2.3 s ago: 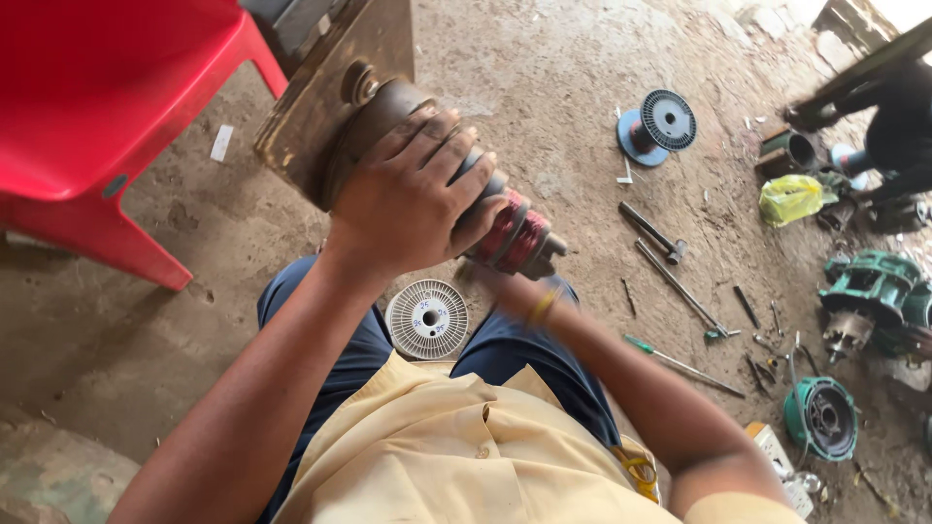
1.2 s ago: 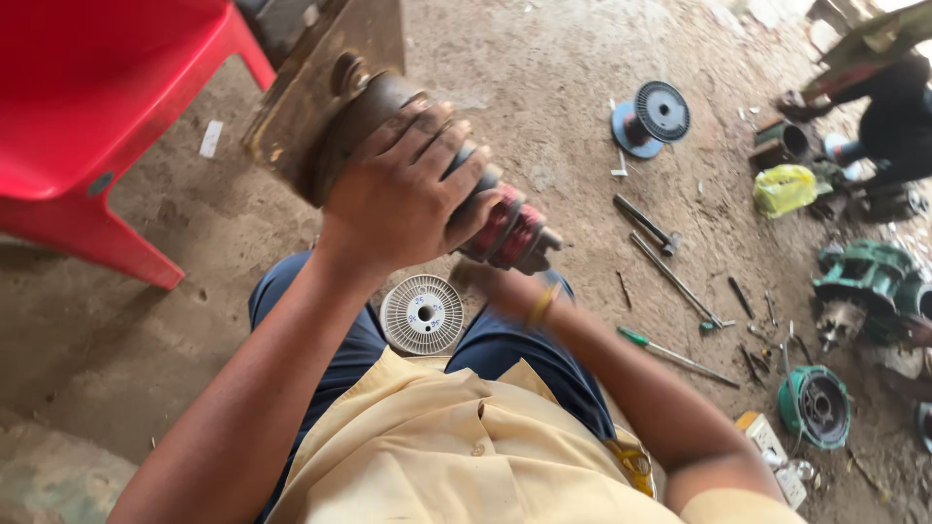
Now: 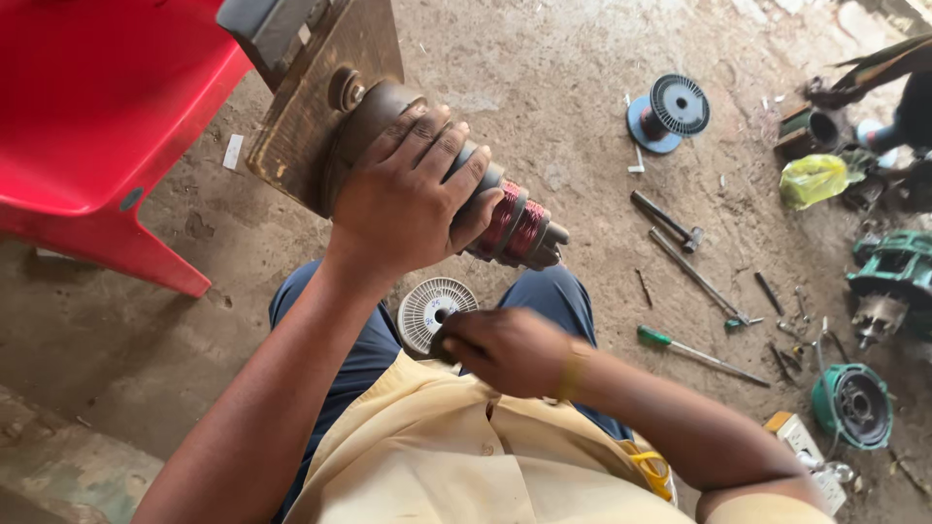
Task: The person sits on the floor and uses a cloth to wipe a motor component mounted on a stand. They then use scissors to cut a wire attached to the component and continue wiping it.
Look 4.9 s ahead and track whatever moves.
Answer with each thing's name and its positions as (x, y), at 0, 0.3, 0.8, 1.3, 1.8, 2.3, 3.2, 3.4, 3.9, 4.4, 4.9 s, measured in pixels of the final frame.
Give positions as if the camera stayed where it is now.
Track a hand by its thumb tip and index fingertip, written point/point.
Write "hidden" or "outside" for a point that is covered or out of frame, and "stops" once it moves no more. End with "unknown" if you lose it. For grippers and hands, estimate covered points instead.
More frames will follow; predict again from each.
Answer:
small dark green cloth: (444, 344) (522, 181) (536, 167) (459, 330) (509, 253) (524, 233) (479, 262) (480, 259) (487, 264) (495, 249) (540, 238)
left hand: (491, 190)/(478, 148) (495, 198)/(483, 153) (494, 199)/(480, 156) (509, 202)/(489, 153) (504, 225)/(499, 175) (495, 265)/(481, 194) (488, 256)/(493, 237) (488, 257)/(487, 240) (488, 264)/(485, 240) (497, 258)/(486, 239) (492, 231)/(467, 227)
right hand: (465, 339)/(464, 334) (516, 195)/(509, 190) (536, 189)/(529, 180) (466, 334)/(462, 322) (509, 265)/(516, 241) (519, 234)/(516, 222) (473, 254)/(457, 255) (474, 250)/(459, 253) (479, 259)/(457, 247) (494, 238)/(475, 231) (545, 235)/(538, 219)

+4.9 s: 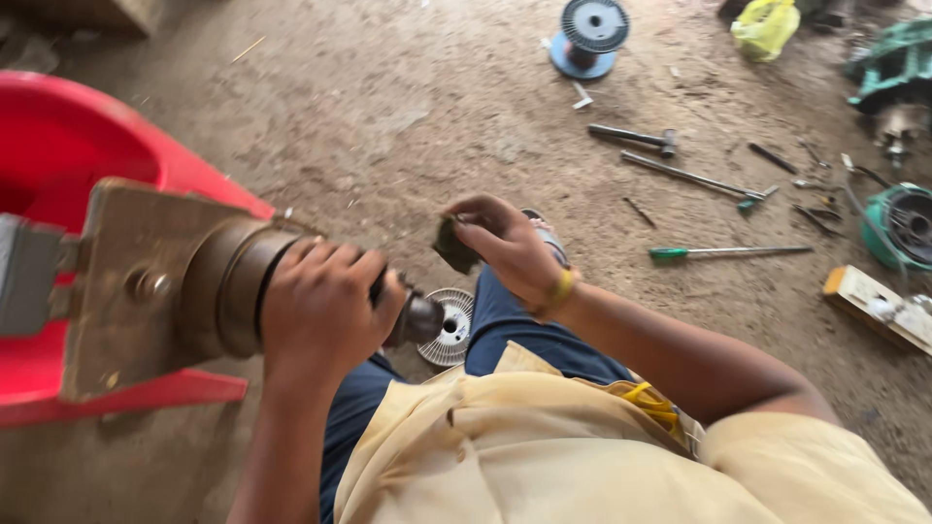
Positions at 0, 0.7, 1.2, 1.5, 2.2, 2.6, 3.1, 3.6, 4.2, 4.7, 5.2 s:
small dark green cloth: (454, 245) (417, 310) (417, 331) (417, 331) (417, 331) (417, 331) hidden hidden hidden hidden hidden
white string: hidden hidden hidden hidden (713, 419) (698, 400) (699, 413) (670, 309) (538, 306) (549, 294) (510, 274)
left hand: (391, 273)/(371, 279) (384, 253)/(364, 264) (380, 252)/(360, 258) (378, 253)/(357, 263) (369, 273)/(363, 275) (383, 280)/(369, 281) (403, 277)/(382, 280) (408, 279)/(390, 275) (404, 282)/(387, 280) (407, 286)/(388, 287) (408, 289)/(391, 288)
right hand: (466, 233)/(453, 221) (446, 313)/(432, 295) (470, 324)/(452, 288) (578, 289)/(593, 279) (650, 358)/(656, 354) (658, 294)/(649, 302) (645, 347)/(652, 340) (700, 199)/(691, 208) (571, 292)/(576, 286) (576, 290)/(570, 281) (514, 281)/(518, 275)

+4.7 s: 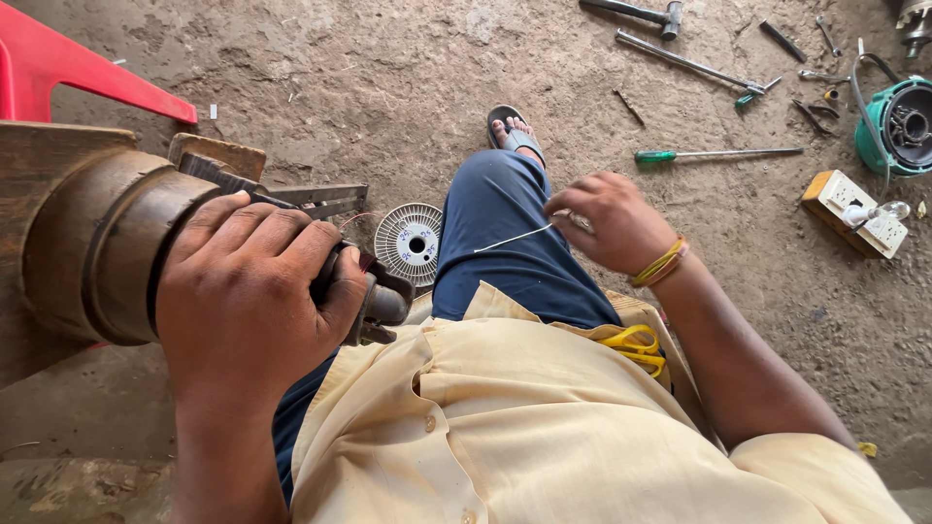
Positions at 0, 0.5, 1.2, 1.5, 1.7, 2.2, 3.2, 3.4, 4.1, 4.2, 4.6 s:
white string: (527, 234) (484, 214) (519, 209) (536, 213) (540, 212) (549, 211) (550, 220) (554, 228) (540, 209) (539, 207) (529, 194)
left hand: (349, 240)/(326, 240) (351, 244)/(331, 241) (361, 265)/(337, 246) (373, 266)/(350, 250) (378, 266)/(354, 249) (389, 273)/(364, 255) (366, 272)/(355, 261) (353, 281)/(351, 257) (352, 276)/(345, 253) (358, 274)/(346, 252) (362, 282)/(342, 245)
right hand: (557, 230)/(551, 220) (487, 224)/(493, 215) (340, 247)/(316, 236) (350, 257)/(319, 250) (360, 265)/(324, 255) (365, 273)/(334, 270) (361, 276)/(341, 273) (362, 273)/(345, 275) (366, 273)/(344, 266) (366, 272)/(338, 263) (362, 272)/(332, 261)

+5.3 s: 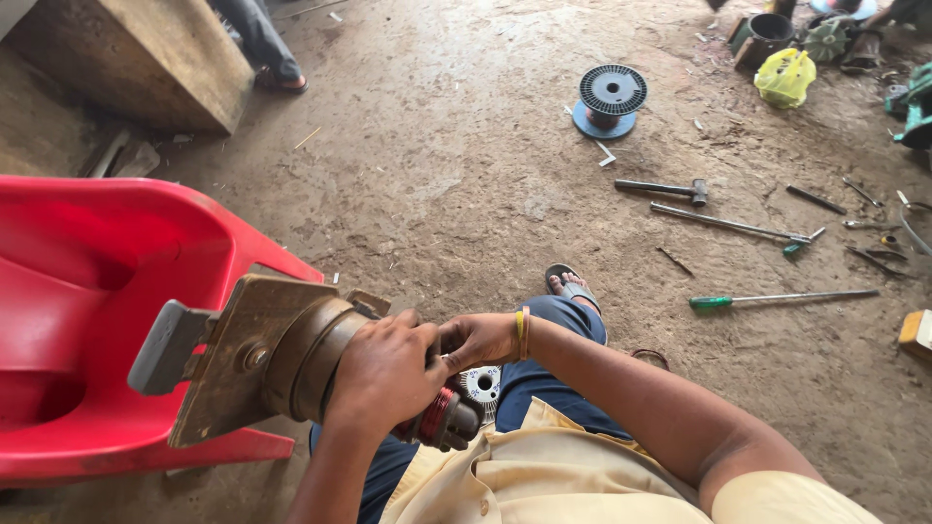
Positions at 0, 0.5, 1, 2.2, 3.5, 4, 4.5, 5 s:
white string: (577, 298) (573, 339) (549, 343) (566, 337) hidden (576, 301) (575, 345) (571, 345)
left hand: (441, 363)/(431, 343) (436, 354)/(424, 342) (424, 345)/(410, 332) (427, 337)/(420, 324) (435, 352)/(424, 339) (432, 338)/(424, 323) (433, 338)/(421, 327) (434, 348)/(423, 336)
right hand: (441, 367)/(421, 362) (436, 369)/(423, 358) (439, 370)/(428, 350) (442, 386)/(420, 377) (452, 359)/(442, 351) (447, 357)/(445, 357) (445, 343)/(437, 344) (443, 344)/(440, 347)

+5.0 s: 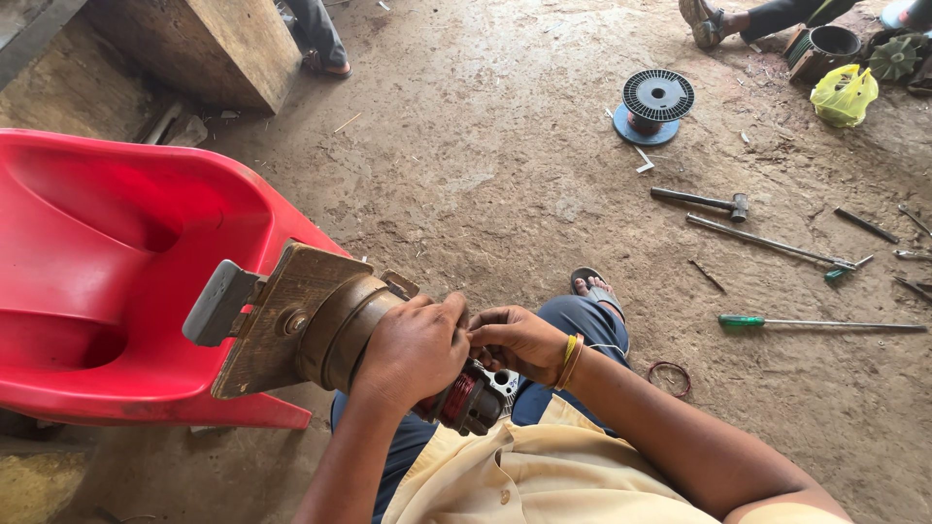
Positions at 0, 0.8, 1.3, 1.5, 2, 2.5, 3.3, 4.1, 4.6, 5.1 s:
white string: (600, 346) (601, 344) (607, 344) (614, 344) (610, 345) (607, 339) (604, 338) (604, 339) (483, 321) (549, 340)
left hand: (463, 336)/(453, 324) (462, 348)/(455, 326) (465, 351)/(450, 330) (461, 346)/(449, 329) (462, 335)/(442, 322) (469, 333)/(450, 326) (459, 336)/(456, 317) (461, 326)/(451, 313) (472, 329)/(470, 320) (480, 325)/(468, 317)
right hand: (470, 334)/(467, 337) (473, 347)/(470, 342) (478, 340)/(470, 343) (475, 335)/(471, 338) (481, 355)/(475, 354) (472, 339)/(463, 337) (474, 338)/(469, 334) (478, 343)/(474, 341) (494, 319)/(493, 315) (654, 472)/(635, 438)

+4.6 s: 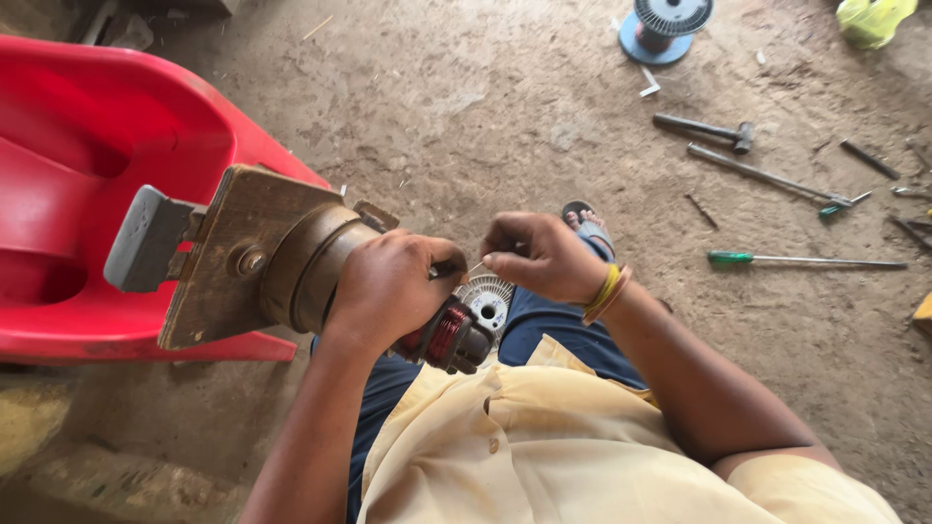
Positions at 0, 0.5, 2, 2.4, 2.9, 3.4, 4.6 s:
white string: (475, 268) (545, 291) (545, 284) (549, 290) (542, 284) stops
yellow-handled scissors: hidden hidden (677, 358) (653, 384) (656, 378) (582, 355) (511, 311)
left hand: (462, 276)/(460, 267) (471, 272)/(458, 263) (469, 264)/(454, 256) (465, 266)/(456, 258) (464, 258)/(451, 249) (465, 252)/(455, 242) (470, 259)/(467, 251)
right hand: (486, 266)/(486, 262) (643, 427)/(626, 393) (702, 397)/(690, 363) (679, 403)/(665, 386) (684, 426)/(665, 404) (612, 396)/(595, 378) (533, 334)/(523, 328)

